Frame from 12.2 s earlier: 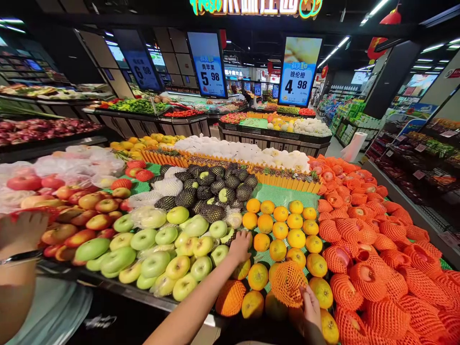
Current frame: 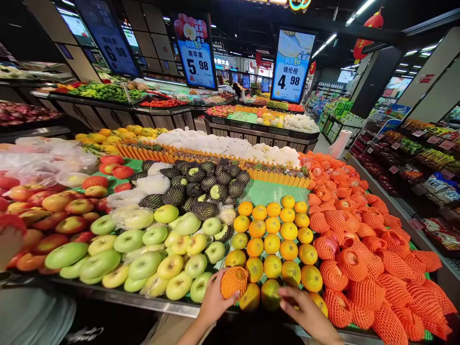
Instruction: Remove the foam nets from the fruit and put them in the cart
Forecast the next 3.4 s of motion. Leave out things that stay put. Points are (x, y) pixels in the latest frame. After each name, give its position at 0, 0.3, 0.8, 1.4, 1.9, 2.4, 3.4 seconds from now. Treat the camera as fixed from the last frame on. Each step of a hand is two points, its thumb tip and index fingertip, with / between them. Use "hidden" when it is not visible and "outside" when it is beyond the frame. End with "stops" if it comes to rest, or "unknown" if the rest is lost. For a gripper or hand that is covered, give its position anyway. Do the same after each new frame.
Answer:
orange foam net: (234, 283) (233, 283) (236, 285) (288, 270) (282, 269) (270, 282) (277, 260)
orange: (235, 283) (235, 283) (238, 285) (290, 271) (283, 269) (277, 282) (270, 292)
left hand: (234, 289)/(230, 271) (240, 290)/(231, 270) (233, 306)/(231, 264) (232, 275)/(237, 250) (238, 268)/(241, 253) (257, 269)/(259, 275) (271, 302)/(268, 269)
right hand: (275, 294)/(270, 286) (245, 278)/(236, 277) (237, 303)/(236, 274) (289, 280)/(291, 258) (284, 280)/(285, 256) (274, 303)/(277, 263) (272, 320)/(270, 274)

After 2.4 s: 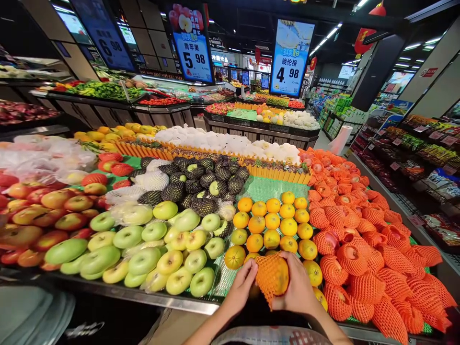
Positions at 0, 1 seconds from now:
orange foam net: (270, 276) (277, 254)
orange: (276, 276) (270, 286)
left hand: (256, 264)/(258, 270) (269, 295)/(268, 264)
right hand: (274, 297)/(276, 258) (271, 313)/(269, 269)

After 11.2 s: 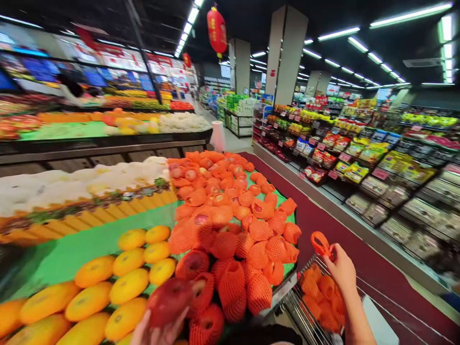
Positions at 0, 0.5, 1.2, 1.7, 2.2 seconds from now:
red apple: hidden (185, 279) (129, 331) (136, 332) (144, 315)
red-orange foam net: (321, 245) outside hidden hidden hidden
right hand: (324, 254)/(328, 254) outside (293, 248)/(291, 239) (231, 279)/(227, 283) (241, 287)/(232, 278)

